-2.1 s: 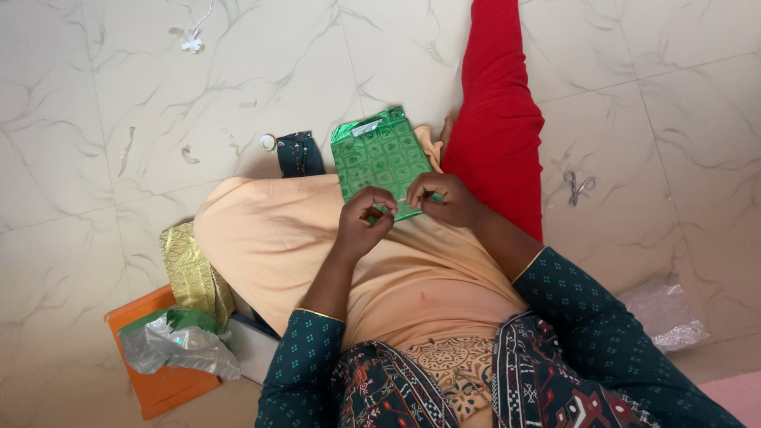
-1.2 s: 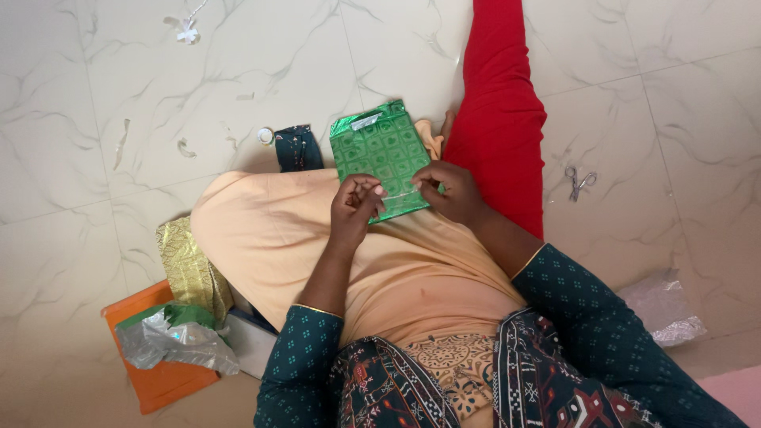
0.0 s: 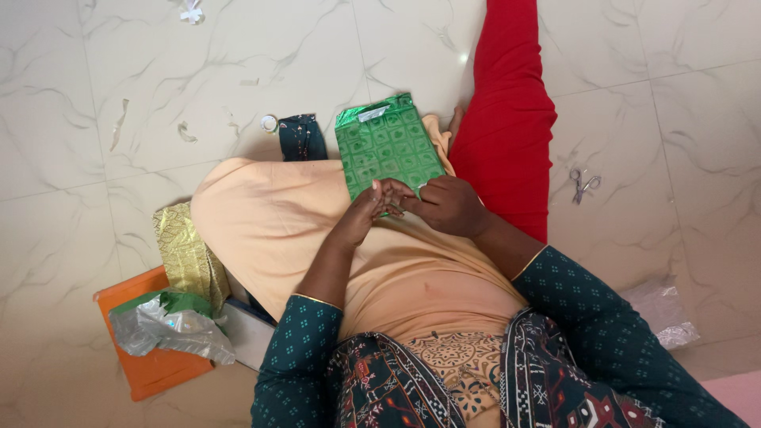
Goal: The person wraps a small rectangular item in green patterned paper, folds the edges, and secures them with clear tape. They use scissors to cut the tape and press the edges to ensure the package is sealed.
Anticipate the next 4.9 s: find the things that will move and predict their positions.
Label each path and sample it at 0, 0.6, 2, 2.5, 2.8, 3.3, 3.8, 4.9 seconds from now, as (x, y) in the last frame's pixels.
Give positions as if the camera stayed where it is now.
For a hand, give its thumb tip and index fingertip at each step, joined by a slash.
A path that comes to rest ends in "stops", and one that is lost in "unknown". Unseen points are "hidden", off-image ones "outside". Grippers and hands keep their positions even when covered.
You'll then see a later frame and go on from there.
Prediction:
strip of clear tape: (404, 197) (403, 196) (380, 200) (381, 198) (382, 201) (387, 196) (384, 195) (379, 202)
left hand: (374, 180)/(408, 195) (374, 181)/(392, 195) (374, 208)/(372, 200) (376, 202)/(371, 195) (377, 204)/(374, 197) (380, 210)/(380, 203) (376, 212)/(380, 206) (369, 215)/(373, 210)
right hand: (414, 205)/(403, 203) (417, 203)/(405, 198) (395, 188)/(383, 187) (392, 197)/(380, 185) (389, 207)/(382, 196) (392, 189)/(388, 183) (384, 184)/(386, 179) (382, 191)/(383, 188)

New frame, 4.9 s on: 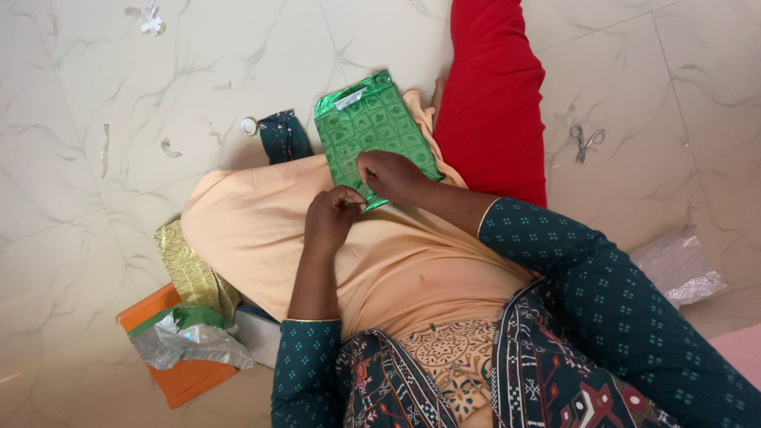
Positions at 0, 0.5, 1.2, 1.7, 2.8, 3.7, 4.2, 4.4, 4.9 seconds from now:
left hand: (358, 207)/(361, 201) (354, 195)/(354, 184) (363, 207)/(364, 196) (361, 210)/(364, 201) (365, 200)/(352, 194) (368, 212)/(352, 193) (356, 196)/(347, 188) (341, 185)/(334, 180) (342, 144)/(321, 148)
right hand: (369, 179)/(368, 176) (368, 171)/(367, 166) (370, 181)/(369, 177) (371, 181)/(370, 177) (368, 191)/(354, 157) (373, 178)/(355, 156) (381, 144)/(382, 121) (389, 137)/(397, 118) (400, 112)/(400, 111)

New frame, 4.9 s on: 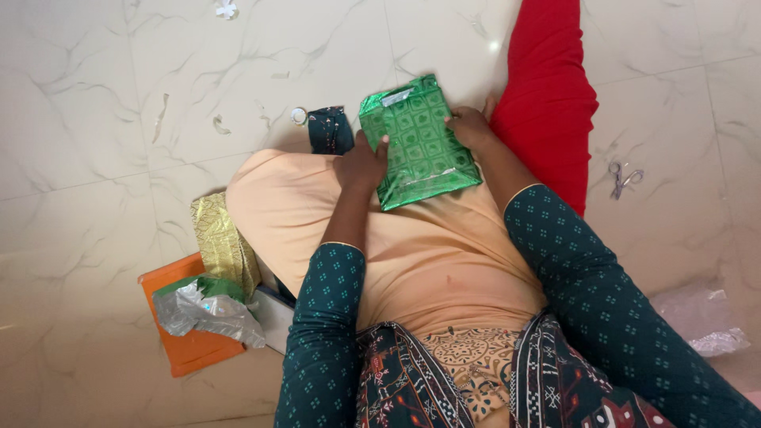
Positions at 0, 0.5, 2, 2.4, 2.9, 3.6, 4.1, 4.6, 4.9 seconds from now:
green foil-wrapped package: (419, 141) (413, 92) (462, 74) (460, 75) (459, 71) (454, 72) (457, 67) (429, 87) (409, 95)
left hand: (385, 138)/(363, 139) (371, 133)/(353, 106) (439, 173)/(438, 164) (434, 165)/(430, 162) (433, 157)/(431, 149) (424, 154)/(422, 150) (371, 132)/(380, 125) (354, 123)/(371, 116) (351, 124)/(358, 118)
right hand: (444, 119)/(443, 118) (470, 80)/(468, 56) (523, 69)/(518, 57) (519, 72)/(515, 59) (514, 77)/(506, 68) (509, 76)/(504, 65) (515, 70)/(510, 53) (489, 85)/(488, 68) (472, 90)/(470, 76)

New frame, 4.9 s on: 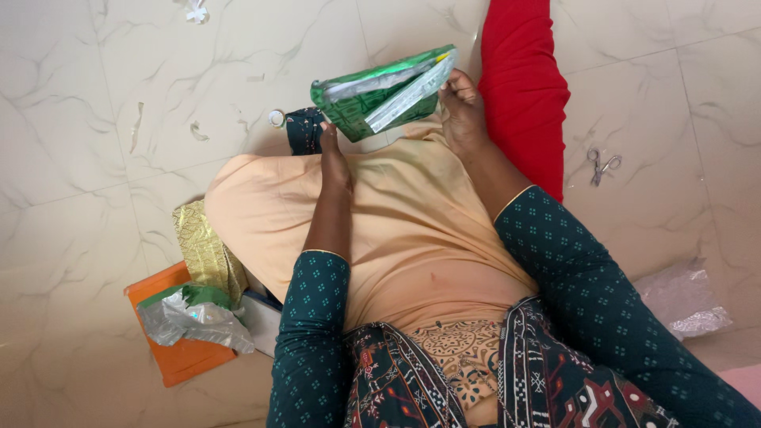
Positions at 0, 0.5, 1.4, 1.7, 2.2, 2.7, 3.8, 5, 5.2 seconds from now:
green foil-wrapped package: (380, 93) (358, 113) (373, 123) stops
left hand: (325, 125)/(333, 119) (296, 127)/(309, 114) (299, 128)/(312, 120) (301, 132)/(320, 118) (300, 134)/(321, 119) (354, 145)/(317, 112) (343, 130)/(315, 107) (338, 130)/(324, 117) (342, 133)/(323, 115)
right hand: (440, 84)/(437, 70) (418, 103)/(415, 95) (440, 94)/(425, 77) (430, 118)/(417, 74) (436, 121)/(435, 52) (427, 122)/(431, 55) stops

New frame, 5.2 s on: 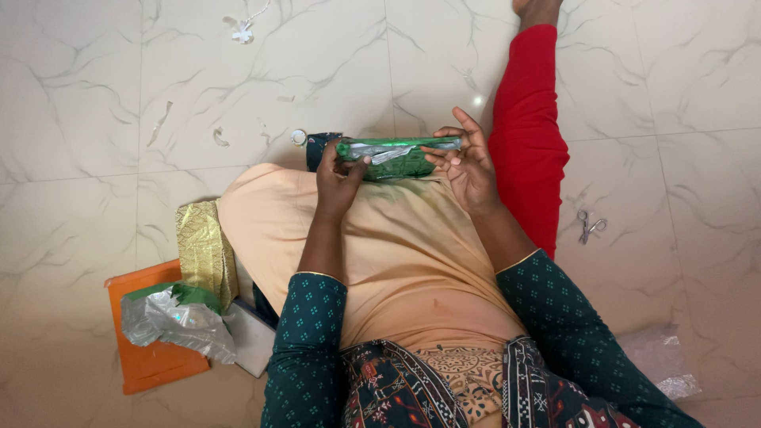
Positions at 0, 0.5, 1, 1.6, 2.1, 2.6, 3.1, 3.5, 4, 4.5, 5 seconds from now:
left hand: (367, 160)/(353, 141) (372, 160)/(353, 135) (373, 160)/(347, 128) (381, 162)/(327, 119) (390, 164)/(331, 124) (376, 157)/(348, 126) (381, 157)/(348, 127) (379, 154)/(355, 142) (372, 158)/(357, 148) (368, 157)/(356, 150) (373, 160)/(355, 136)

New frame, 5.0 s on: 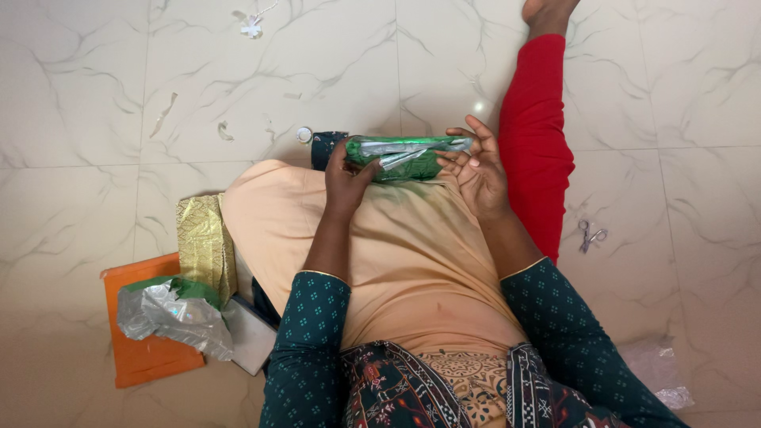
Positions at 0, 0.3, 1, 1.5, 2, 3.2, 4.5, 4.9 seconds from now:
green foil-wrapped package: (405, 156) (405, 153) (407, 156) (406, 159) (404, 155) (411, 204) stops
small roll of clear tape: (304, 134) (304, 134) (304, 134) (304, 134) (304, 134) (304, 134) hidden (329, 127)
left hand: (381, 161)/(364, 137) (379, 160)/(344, 119) (384, 153)/(360, 133) (352, 160)/(344, 118) (349, 154)/(328, 149) (334, 128)/(330, 134) (311, 151)/(303, 151) (333, 136)/(319, 132)
right hand: (473, 159)/(470, 118) (473, 159)/(469, 117) (472, 160)/(468, 120) (474, 154)/(463, 125) (470, 150)/(455, 129) (434, 191)/(434, 201) (426, 218)/(434, 202) (426, 217)/(435, 201)

